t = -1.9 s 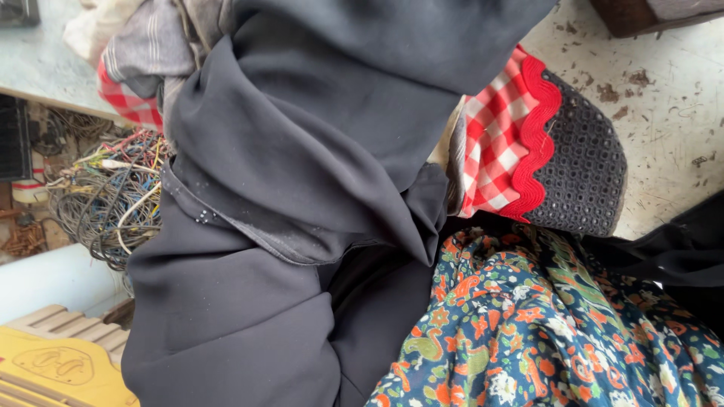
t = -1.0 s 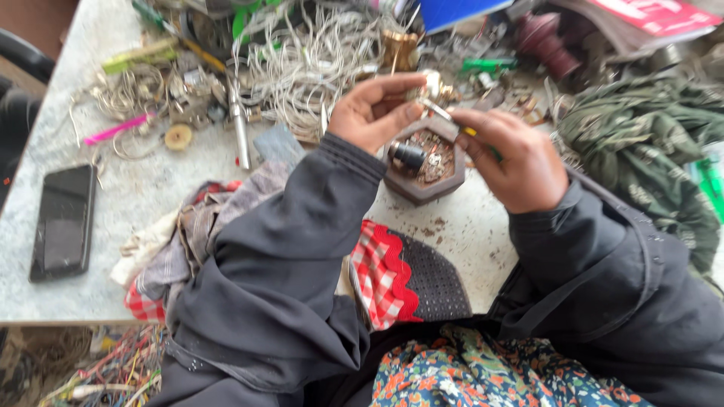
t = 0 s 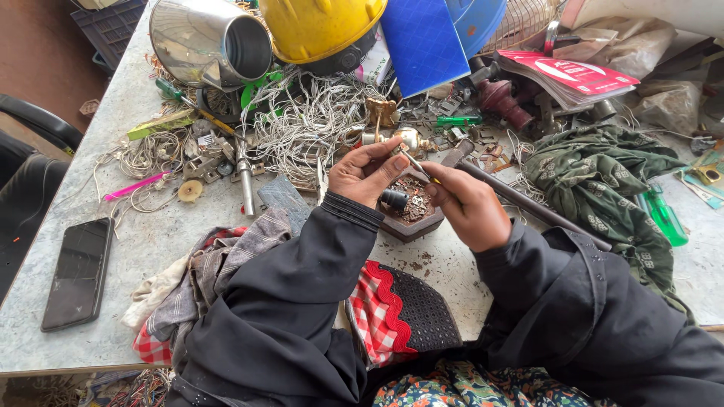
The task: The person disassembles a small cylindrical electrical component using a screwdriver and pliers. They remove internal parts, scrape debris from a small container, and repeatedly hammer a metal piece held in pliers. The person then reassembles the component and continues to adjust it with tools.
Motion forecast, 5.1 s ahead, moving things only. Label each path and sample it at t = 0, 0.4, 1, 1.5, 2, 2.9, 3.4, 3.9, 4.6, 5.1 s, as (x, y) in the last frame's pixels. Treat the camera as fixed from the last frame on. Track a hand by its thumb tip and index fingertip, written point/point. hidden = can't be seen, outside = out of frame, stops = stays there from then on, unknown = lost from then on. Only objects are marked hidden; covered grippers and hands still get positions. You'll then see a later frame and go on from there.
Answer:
green-handled screwdriver with yellow collar: (433, 180) (427, 186) (428, 190) (433, 184) (446, 174) (445, 178) (454, 169) (447, 174) (451, 175) (453, 173)
small white electrical insert: (400, 148) (400, 144) (401, 155) (384, 151) (415, 180) (412, 178) (407, 171) (414, 175) (415, 175) (412, 170)
left hand: (399, 162)/(397, 141) (394, 156)/(399, 134) (398, 164)/(402, 145) (378, 146)/(387, 134) (419, 190)/(429, 169) (414, 189)/(411, 166) (409, 186)/(408, 163) (407, 183)/(411, 163) stops
right hand: (433, 187)/(423, 162) (439, 181)/(415, 171) (439, 185)/(416, 174) (438, 183)/(423, 187) (435, 182)/(428, 172) (427, 187)/(423, 173) (436, 178)/(436, 170) (427, 186)/(428, 169) (431, 184)/(435, 175) (433, 183)/(437, 174)

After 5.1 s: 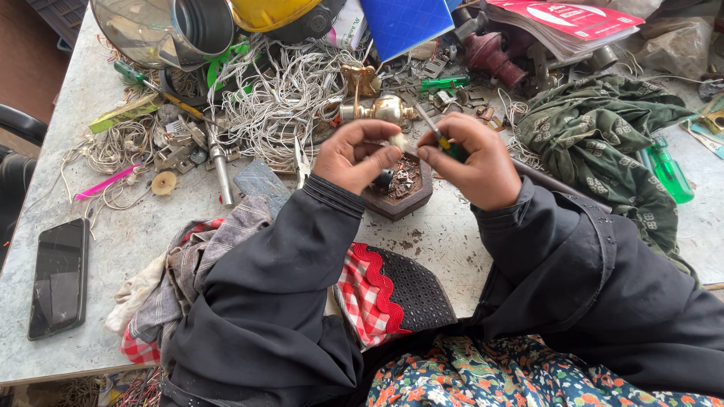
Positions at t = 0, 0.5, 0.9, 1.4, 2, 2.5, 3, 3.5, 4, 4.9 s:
green-handled screwdriver with yellow collar: (443, 142) (435, 150) (432, 155) (472, 243) (467, 124) (433, 141) (425, 143) (440, 134) (453, 118) hidden
small white electrical insert: (399, 142) (382, 129) (380, 132) (378, 132) (370, 124) (366, 129) (379, 120) (386, 129) (338, 104) hidden
left hand: (395, 153)/(393, 130) (378, 139)/(378, 118) (379, 139)/(383, 121) (380, 140)/(383, 121) (355, 114)/(375, 114) (348, 110)/(381, 121) (384, 133)/(382, 109) (383, 141)/(392, 115) (334, 123)/(339, 101) (405, 393)/(407, 324)
right hand: (423, 155)/(426, 145) (428, 163)/(416, 150) (428, 165)/(416, 154) (466, 246)/(467, 254) (451, 139)/(444, 126) (441, 156)/(420, 130) (425, 158)/(410, 120) (429, 145)/(423, 111) (443, 131)/(445, 99) (491, 106)/(486, 100)

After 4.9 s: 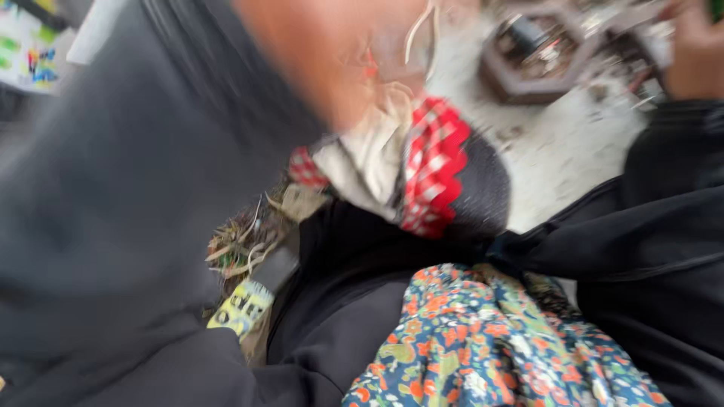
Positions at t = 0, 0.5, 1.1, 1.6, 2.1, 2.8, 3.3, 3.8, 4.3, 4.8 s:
green-handled screwdriver with yellow collar: hidden hidden outside (629, 76) (646, 51) (549, 90) (619, 54) (671, 42) (676, 38) (636, 64)
black cylindrical socket: (523, 36) (523, 36) (523, 36) (523, 36) (508, 51) (488, 70) (502, 24) (497, 39) (496, 33) (498, 31)
left hand: (419, 203)/(461, 142) (351, 288)/(359, 250) (408, 288)/(416, 246) (471, 160)/(508, 150) (523, 46)/(552, 29) (496, 74)/(518, 44) (499, 12)/outside (489, 24)/(514, 9) (488, 38)/(506, 5) (490, 38)/(506, 5)

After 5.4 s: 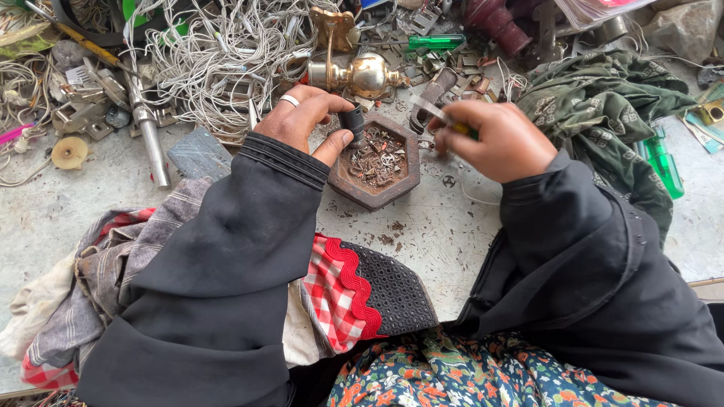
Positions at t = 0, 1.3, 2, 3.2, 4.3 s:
green-handled screwdriver with yellow collar: (458, 127) (489, 89) (517, 80) (456, 112) (456, 112)
black cylindrical socket: (352, 123) (345, 126) (342, 127) (349, 112) (335, 91)
rusty metal hammer: (441, 99) (441, 99) (495, 111) (520, 139) (520, 139)
left hand: (350, 138)/(346, 108) (345, 143)/(334, 110) (346, 142)/(335, 116) (350, 132)/(354, 85) (337, 108)/(331, 58)
right hand: (447, 131)/(442, 119) (457, 101)/(447, 105) (486, 92)/(489, 54) (407, 148)/(389, 131) (385, 198)/(366, 155)

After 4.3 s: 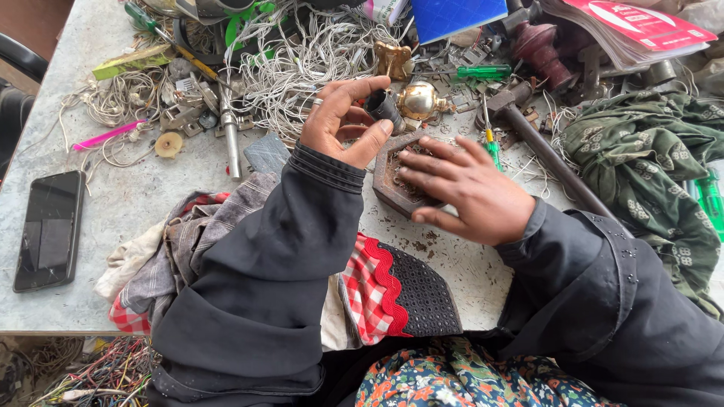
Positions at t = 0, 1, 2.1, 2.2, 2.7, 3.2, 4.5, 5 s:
black cylindrical socket: (385, 111) (397, 121) (440, 177) (442, 183) (447, 196) (433, 180) (424, 162) (427, 166)
left hand: (385, 126)/(384, 83) (398, 137)/(385, 103) (438, 201)/(450, 160) (443, 204)/(457, 165) (447, 212)/(459, 178) (440, 203)/(433, 162) (418, 183)/(417, 142) (420, 186)/(420, 148)
right hand: (420, 212)/(406, 171) (460, 188)/(422, 176) (443, 190)/(437, 153) (446, 193)/(435, 156) (443, 203)/(435, 167) (439, 199)/(443, 161) (458, 173)/(449, 143) (462, 166)/(449, 146)

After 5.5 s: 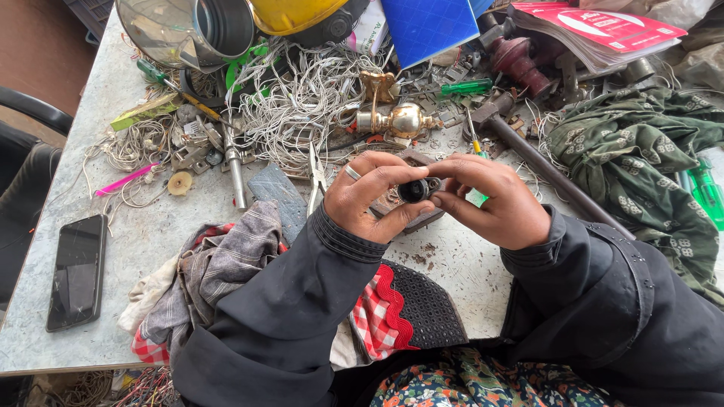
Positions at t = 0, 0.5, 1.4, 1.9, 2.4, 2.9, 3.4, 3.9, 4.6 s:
green-handled screwdriver with yellow collar: (476, 147) (476, 147) (476, 147) (476, 147) (438, 175) (424, 188) (425, 200) (421, 210) (485, 142)
black cylindrical socket: (417, 190) (413, 181) (420, 183) (401, 160) (364, 153) (367, 163) (373, 181) (366, 181) (361, 156)
left hand: (431, 213)/(423, 171) (413, 193)/(427, 161) (433, 204)/(429, 160) (414, 177)/(409, 141) (348, 135)/(373, 134) (360, 139)/(379, 156) (377, 146)/(381, 173) (354, 140)/(384, 177) (346, 135)/(370, 150)
right hand: (436, 200)/(424, 171) (439, 192)/(428, 166) (453, 181)/(440, 171) (477, 177)/(500, 156) (477, 183)/(455, 159) (458, 199)/(427, 171) (454, 208)/(423, 188) (429, 221)/(420, 200) (478, 154)/(482, 135)

